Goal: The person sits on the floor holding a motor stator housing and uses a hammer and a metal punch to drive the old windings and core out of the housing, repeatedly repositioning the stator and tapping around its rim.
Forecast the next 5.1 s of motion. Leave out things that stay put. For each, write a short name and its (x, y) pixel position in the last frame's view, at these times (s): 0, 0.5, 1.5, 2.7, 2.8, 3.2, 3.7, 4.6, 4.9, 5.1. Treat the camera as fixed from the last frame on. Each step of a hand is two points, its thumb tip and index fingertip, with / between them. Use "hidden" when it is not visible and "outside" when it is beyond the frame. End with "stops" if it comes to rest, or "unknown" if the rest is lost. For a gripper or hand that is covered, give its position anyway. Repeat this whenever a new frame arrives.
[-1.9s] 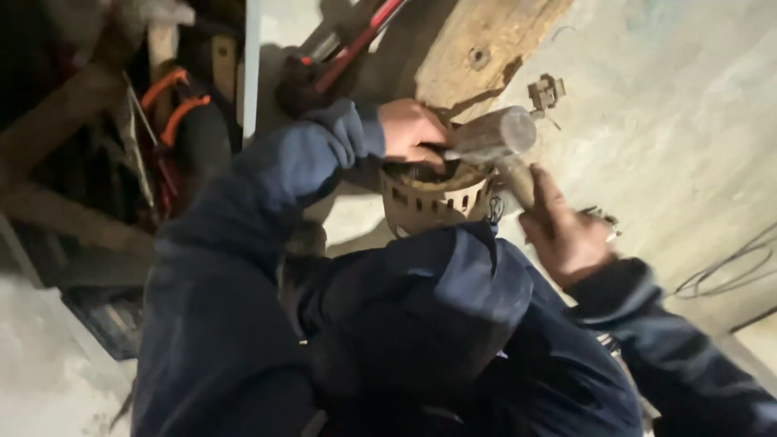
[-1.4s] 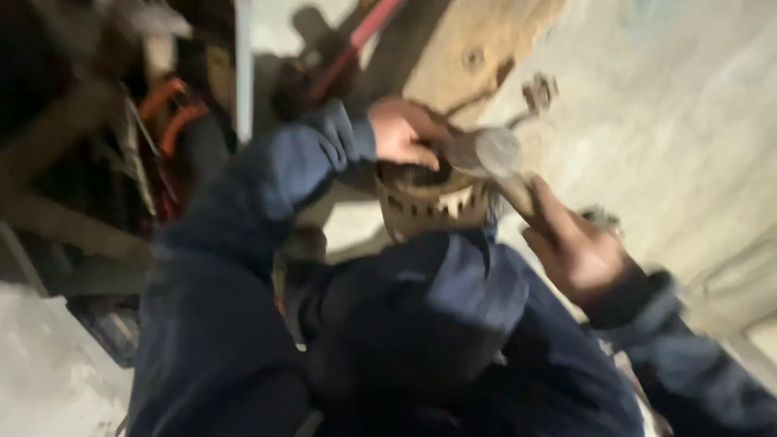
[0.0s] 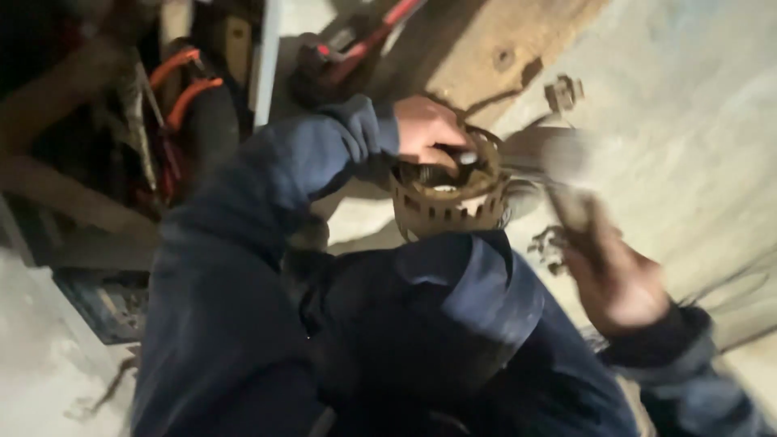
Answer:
club hammer with wooden handle: (566, 194) (630, 196) (619, 186) (595, 203) (598, 200) (549, 189) (691, 244) (721, 269) (589, 179) (693, 258)
short steel punch: (456, 154) (451, 149) (504, 134) (456, 131) (457, 133) (462, 141) (454, 139) (449, 134) stops
left hand: (450, 165)/(472, 143) (445, 164)/(467, 143) (496, 164)/(530, 129) (453, 141)/(474, 122) (454, 141)/(477, 123) (451, 127)/(480, 121) (440, 138)/(470, 126) (441, 137)/(467, 124) (440, 144)/(469, 125) (444, 144)/(472, 123)
right hand: (579, 252)/(601, 207) (569, 252)/(583, 209) (594, 232)/(626, 194) (574, 250)/(610, 216) (574, 249)/(613, 211) (556, 225)/(578, 177) (574, 230)/(585, 210) (615, 243)/(614, 240) (538, 192)/(548, 153) (530, 201)/(534, 161)

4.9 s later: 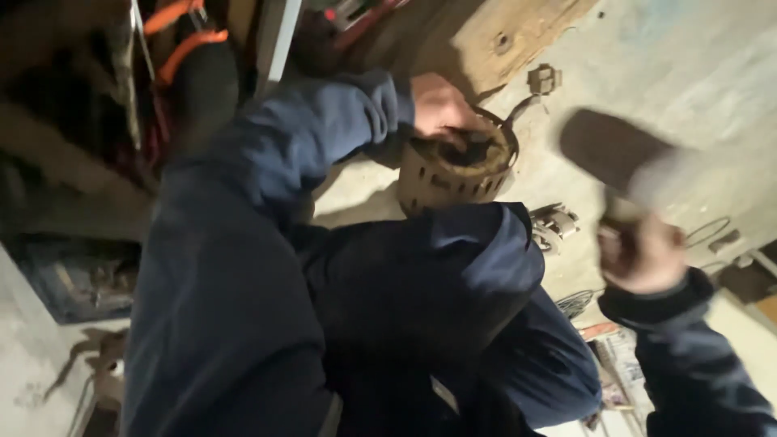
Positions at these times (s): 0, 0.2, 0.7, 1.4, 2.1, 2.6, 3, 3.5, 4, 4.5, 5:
club hammer with wooden handle: (625, 197) (726, 279) (613, 208) (737, 248) (533, 168) (563, 159) (532, 170) (706, 176) (573, 197) (583, 179) (585, 167)
short steel punch: (466, 136) (473, 136) (474, 134) (468, 132) (465, 133) (468, 137) (460, 131) (471, 113) (468, 109) (423, 104) (428, 172)
left hand: (460, 148)/(491, 129) (466, 148)/(495, 128) (469, 146)/(503, 125) (454, 135)/(489, 125) (449, 122)/(477, 120) (450, 132)/(476, 127) (448, 126)/(478, 126) (459, 119)/(486, 102) (479, 115)/(498, 102) (448, 120)/(435, 112) (452, 192)/(457, 158)
right hand: (569, 205)/(586, 168) (558, 212)/(568, 175) (559, 215)/(577, 169) (653, 234)/(680, 236) (542, 212)/(557, 170) (571, 221)/(592, 180) (560, 207)/(576, 169) (684, 227)/(743, 189) (571, 237)/(587, 203) (579, 213)/(602, 178) (598, 194)/(611, 170)

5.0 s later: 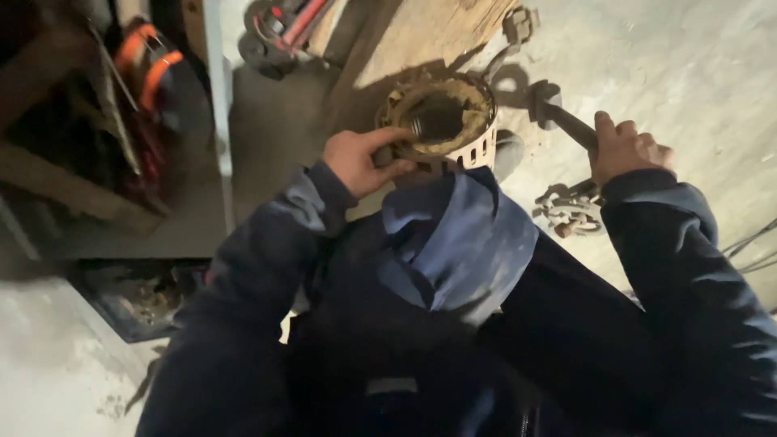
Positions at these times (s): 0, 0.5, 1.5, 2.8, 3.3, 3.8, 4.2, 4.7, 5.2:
club hammer with wooden handle: (568, 121) (582, 109) stops
short steel punch: (385, 154) (412, 124) (426, 113) (304, 135) (359, 93) (380, 106) (406, 104) (331, 32) (370, 26)
slotted cylindrical motor stator housing: (439, 125) (456, 100) (441, 89) (379, 122) (392, 106) (414, 120) (425, 104) (424, 81) (423, 85)
left hand: (411, 169)/(411, 136) (444, 132)/(420, 99) (467, 127)/(425, 110) (335, 147)/(325, 105) (390, 114)/(354, 96) (410, 134)/(372, 93) (422, 135)/(406, 98) (349, 34)/outside (390, 26)/(378, 8)
right hand: (590, 146)/(600, 119) (506, 145)/(525, 85) (492, 124)/(507, 60) (494, 124)/(505, 64) (477, 146)/(479, 105) (420, 153)/(447, 66) (427, 153)/(440, 76) (468, 122)/(480, 38) (456, 145)/(468, 82)

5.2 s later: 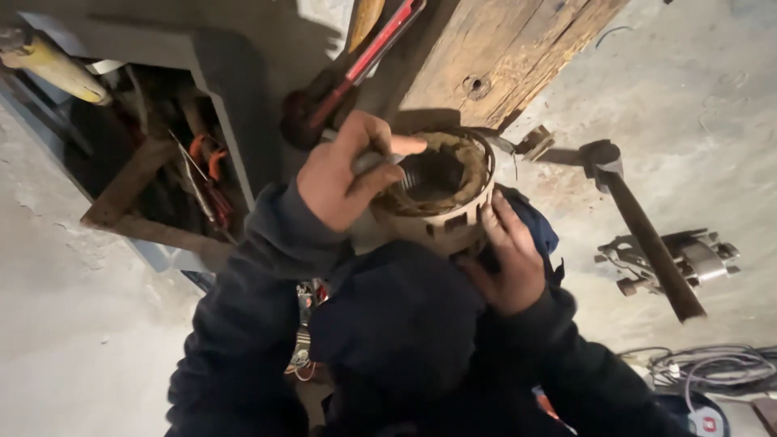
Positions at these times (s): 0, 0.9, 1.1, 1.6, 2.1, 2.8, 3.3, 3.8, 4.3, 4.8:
club hammer with wooden handle: (631, 216) (631, 216) (615, 217) (618, 220) (584, 204) (472, 177) (488, 177) (467, 176) (470, 163) (469, 162)
short steel punch: (370, 163) (385, 167) (386, 163) (392, 161) (390, 184) hidden hidden hidden hidden hidden
slotted cylindrical motor stator housing: (437, 188) (396, 203) stops
left hand: (395, 165)/(383, 144) (415, 174)/(401, 156) (413, 175)/(404, 158) (415, 174)/(405, 156) (399, 178)/(423, 166) (412, 152)/(423, 139) (403, 154)/(429, 133) (398, 150)/(421, 128) (394, 142)/(416, 129) (405, 137)/(410, 132)
right hand: (460, 259)/(485, 206) (642, 283)/(681, 257) (606, 281)/(648, 247) (616, 276)/(646, 254) (602, 263)/(615, 229) (483, 283)/(502, 235) (487, 281)/(520, 243) (506, 284)/(516, 268) (481, 264)/(497, 235) (478, 275)/(500, 240)

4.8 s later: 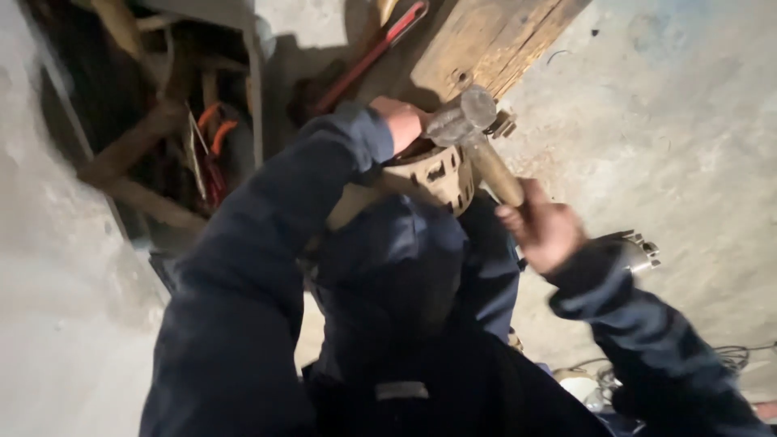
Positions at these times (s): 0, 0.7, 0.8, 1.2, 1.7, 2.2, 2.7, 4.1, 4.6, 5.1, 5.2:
club hammer with wooden handle: (482, 153) (681, 93) (671, 107) (725, 151) (613, 131) (557, 188) (562, 191) (652, 168) (658, 158) (662, 150) (474, 147)
short steel punch: hidden (423, 135) (423, 130) (424, 130) (410, 118) (410, 111) (421, 142) (419, 134) (412, 134) stops
left hand: (431, 137)/(432, 137) (417, 134)/(432, 125) (417, 137)/(431, 123) (417, 128)/(433, 122) (420, 129)/(426, 111) (416, 134)/(423, 115) (415, 155)/(428, 136) (413, 152)/(423, 131) (403, 148)/(419, 128) stops
right hand: (501, 214)/(515, 191) (597, 187)/(596, 162) (619, 190)/(614, 162) (654, 190)/(639, 160) (578, 194)/(572, 182) (540, 215)/(539, 214) (544, 219)/(543, 220) (611, 208)/(611, 176) (633, 201)/(617, 202) (665, 172)/(622, 171) (547, 180)/(534, 177)

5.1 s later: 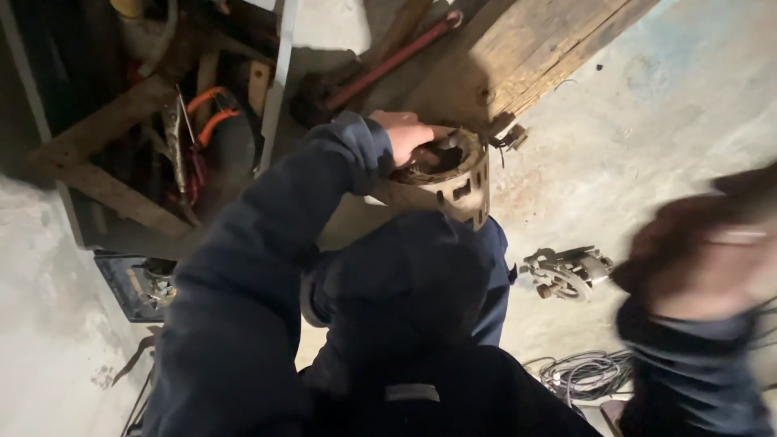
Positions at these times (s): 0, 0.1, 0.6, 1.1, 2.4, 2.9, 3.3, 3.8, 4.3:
club hammer with wooden handle: (747, 194) (528, 169) (500, 168) (492, 180) (654, 167) (541, 233) (542, 239) (546, 243) (545, 224)
short steel punch: (442, 143) (443, 145) hidden hidden (436, 145) (410, 171) (411, 163) (427, 178) (434, 174)
left hand: (436, 164)/(457, 136) (437, 165)/(457, 136) (429, 165)/(445, 148) (428, 167)/(449, 153) (432, 165)/(441, 148) (414, 170)/(435, 157) (421, 170)/(434, 156) (418, 180)/(438, 167) (428, 166)/(440, 163)
right hand: (751, 220)/(695, 211) (617, 216)/(595, 209) (612, 233)/(590, 221) (561, 243)/(555, 232) (618, 225)/(607, 214) (533, 256)/(523, 260) (535, 264)/(526, 266) (537, 269)/(528, 271) (536, 261)/(534, 259)

